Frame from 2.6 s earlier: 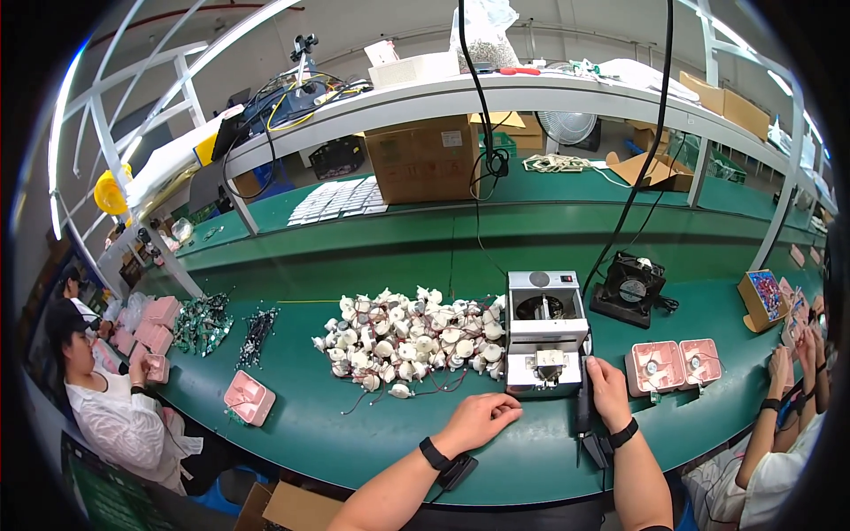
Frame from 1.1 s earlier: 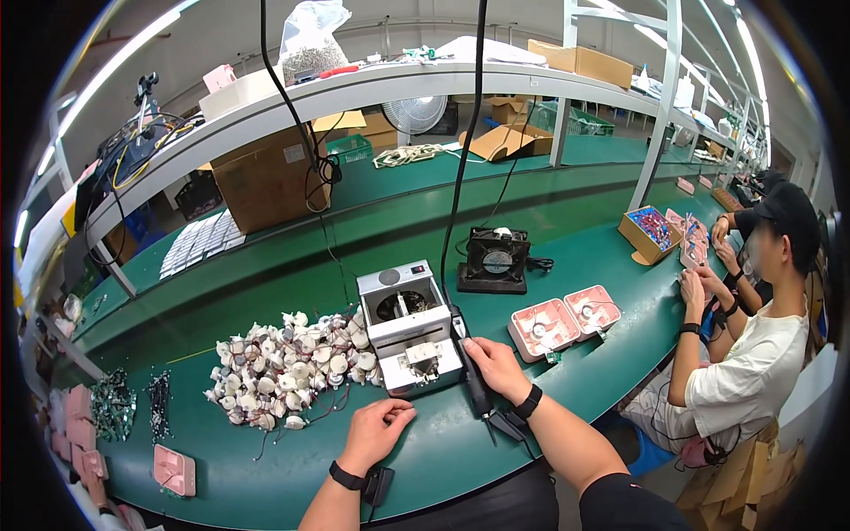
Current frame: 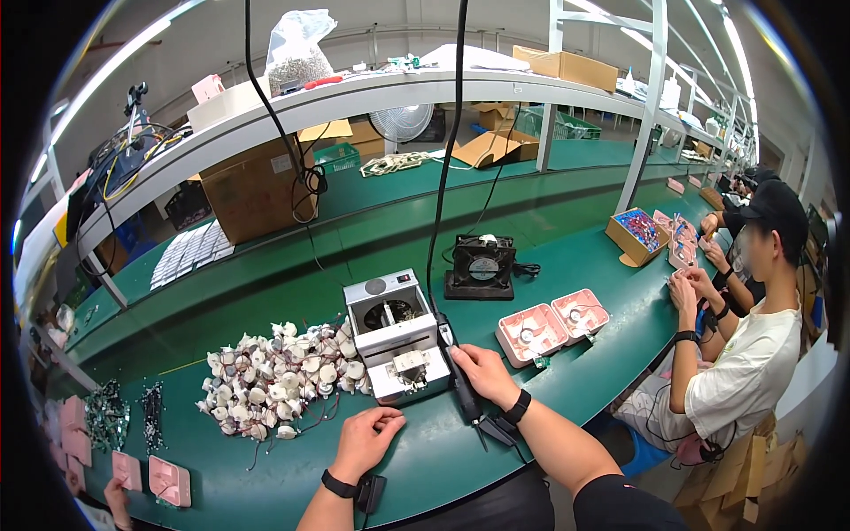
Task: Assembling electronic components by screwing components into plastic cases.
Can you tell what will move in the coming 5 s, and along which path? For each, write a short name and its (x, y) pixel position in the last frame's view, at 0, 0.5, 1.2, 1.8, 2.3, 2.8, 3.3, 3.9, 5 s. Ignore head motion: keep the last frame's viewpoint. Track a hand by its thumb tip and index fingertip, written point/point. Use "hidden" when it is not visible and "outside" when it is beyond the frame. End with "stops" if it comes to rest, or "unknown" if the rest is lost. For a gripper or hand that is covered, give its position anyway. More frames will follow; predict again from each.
black electric screwdriver: (458, 373) (458, 373) (487, 374) (476, 369) (463, 371) (456, 369) (455, 368) (520, 335) (464, 334)
pink plastic case with circuit board: (169, 482) (169, 482) (169, 482) (185, 483) (224, 489) (382, 459) (409, 439) stops
pink plastic case with circuit board: (127, 470) (127, 470) (127, 470) (145, 478) (182, 498) (312, 484) (334, 470) stops
small white motor with wires: hidden hidden hidden hidden hidden hidden hidden (279, 438) (309, 486)
right hand: (452, 350)/(453, 354) (452, 350)/(453, 353) (476, 337)/(468, 344) (463, 339)/(462, 349) (454, 345)/(458, 353) (447, 354)/(451, 355) (444, 352)/(451, 352) (506, 320)/(503, 307) (433, 302)/(434, 304)

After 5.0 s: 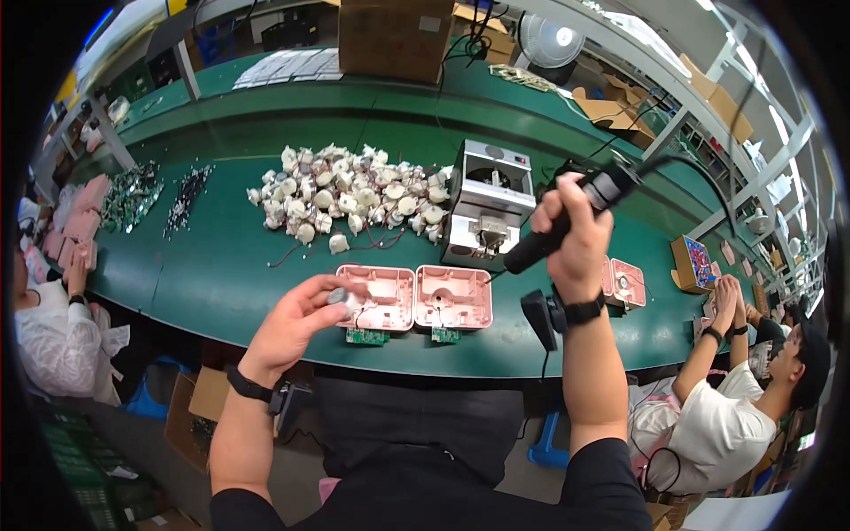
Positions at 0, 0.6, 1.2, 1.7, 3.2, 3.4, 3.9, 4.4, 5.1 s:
black electric screwdriver: (571, 219) (603, 295) (565, 289) (521, 266) (545, 253) (506, 265) (482, 275) (500, 266) (556, 192)
pink plastic case with circuit board: (453, 296) (453, 296) (459, 294) (458, 296) (451, 290) (443, 290) (432, 294) (442, 292) (472, 278)
small white motor with wires: (343, 300) (456, 298) (447, 289) (439, 290) (453, 275) stops
left hand: (347, 308)/(357, 286) (445, 306)/(453, 286) (441, 308)/(444, 280) (441, 309)/(444, 287) (433, 337)/(432, 266) (434, 334)/(433, 268) (433, 334)/(432, 268) (434, 332)/(434, 269) (391, 290)/(371, 244)
right hand: (563, 179)/(559, 183) (594, 274)/(593, 264) (545, 277)/(550, 259) (492, 250)/(504, 241) (520, 240)/(530, 225) (465, 264)/(485, 242) (438, 272)/(458, 255) (460, 258)/(478, 242) (536, 173)/(541, 172)

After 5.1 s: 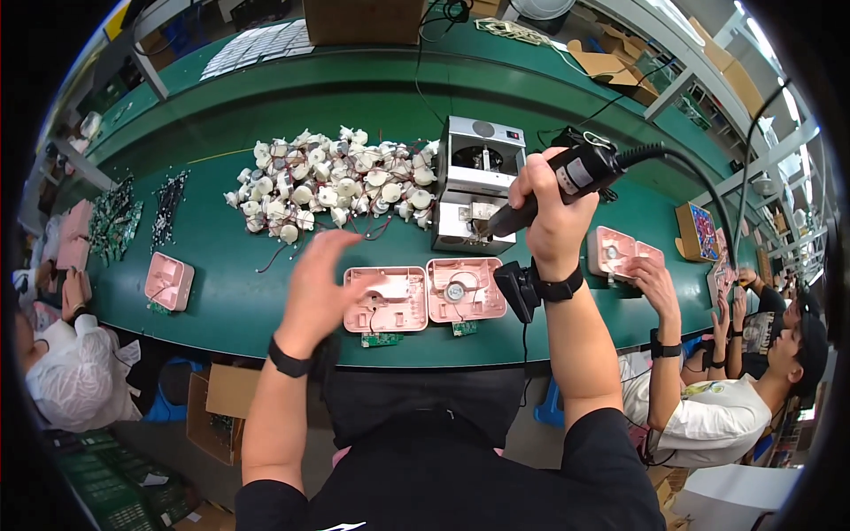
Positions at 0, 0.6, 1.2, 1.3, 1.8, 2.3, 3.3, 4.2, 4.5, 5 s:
black electric screwdriver: (555, 186) (599, 296) (584, 311) (580, 313) (571, 318) (455, 277) (555, 249) (482, 279) (407, 292) (404, 296)
small white motor with wires: (319, 240) (316, 239) (340, 290) (356, 303) (378, 307) (377, 302) (390, 302) stops
left hand: (382, 287)/(357, 240) (332, 243)/(312, 232) (344, 305)/(347, 282) (359, 317)/(363, 292) (380, 323)/(379, 296) (375, 318)/(373, 291) (368, 319)/(345, 282) (395, 315)/(358, 277) stops
right hand: (533, 164)/(538, 162) (598, 282)/(598, 258) (589, 308)/(583, 274) (588, 312)/(581, 277) (571, 319)/(568, 279) (406, 279)/(429, 252) (531, 224)/(541, 207) (459, 266)/(469, 238) (368, 299)/(387, 264) (364, 305)/(377, 270)

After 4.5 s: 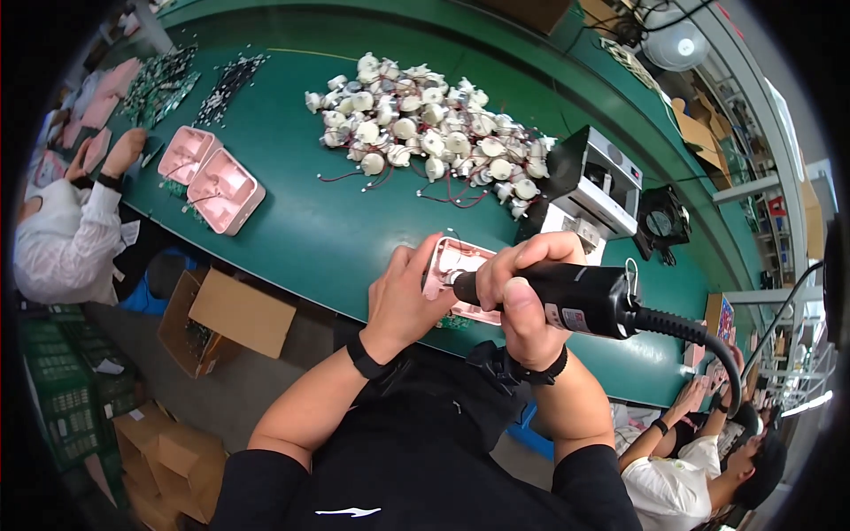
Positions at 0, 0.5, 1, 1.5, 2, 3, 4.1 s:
black electric screwdriver: (547, 295) (521, 291) (637, 320) (581, 344) (661, 383) (608, 374) (633, 344)
pink plastic case with circuit board: (579, 304) (579, 304) (579, 304) (579, 313) (656, 352) (673, 365) (673, 365)
pink plastic case with circuit board: (460, 276) (452, 274) (470, 281) (505, 292) (631, 341) (658, 358) (658, 358)
pink plastic case with circuit board: (224, 191) (224, 191) (224, 191) (224, 191) (224, 191) (229, 193) (480, 279)
pink plastic case with circuit board: (189, 155) (189, 155) (189, 155) (189, 155) (189, 155) (184, 154) (392, 256)
left hand: (452, 294)/(435, 235) (455, 293)/(438, 236) (446, 297)/(425, 243) (442, 311)/(437, 270) (590, 356)/(590, 315) (207, 174)/(206, 147) (441, 274)/(421, 275)
right hand: (506, 287)/(526, 254) (468, 283)/(498, 251) (618, 295)/(629, 279) (565, 343)/(573, 337) (650, 370)/(652, 373) (594, 361)/(604, 354) (626, 319)/(644, 318)

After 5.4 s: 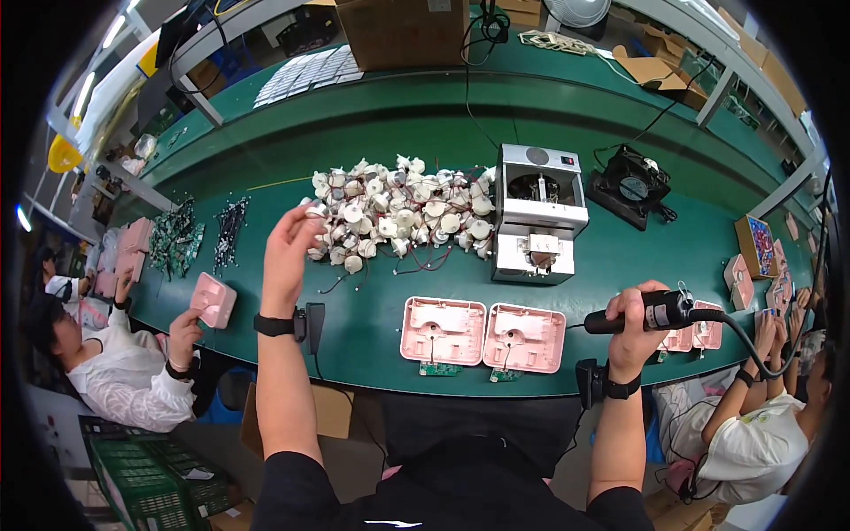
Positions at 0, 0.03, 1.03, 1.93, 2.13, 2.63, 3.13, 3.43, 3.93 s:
black electric screwdriver: (640, 313) (640, 314) (639, 320) (642, 324) (642, 325) (641, 325) (641, 329) (644, 330) (664, 286)
small white motor with wires: (316, 211) (315, 210) (416, 294) (488, 375) (498, 416) (500, 408) (507, 348) (511, 347) (513, 338)
left hand: (321, 230)/(318, 213) (312, 225)/(314, 208) (429, 299)/(436, 289) (488, 376)/(503, 363) (497, 423)/(516, 412) (505, 429)/(513, 407) (508, 366)/(509, 343) (512, 358)/(515, 340) (507, 348)/(512, 313)
right hand: (630, 294)/(641, 285) (631, 294)/(642, 286) (625, 300)/(639, 293) (626, 303)/(640, 295) (627, 303)/(640, 295) (625, 303)/(640, 295) (627, 307)/(641, 299) (632, 308)/(645, 300) (646, 257)/(653, 250)

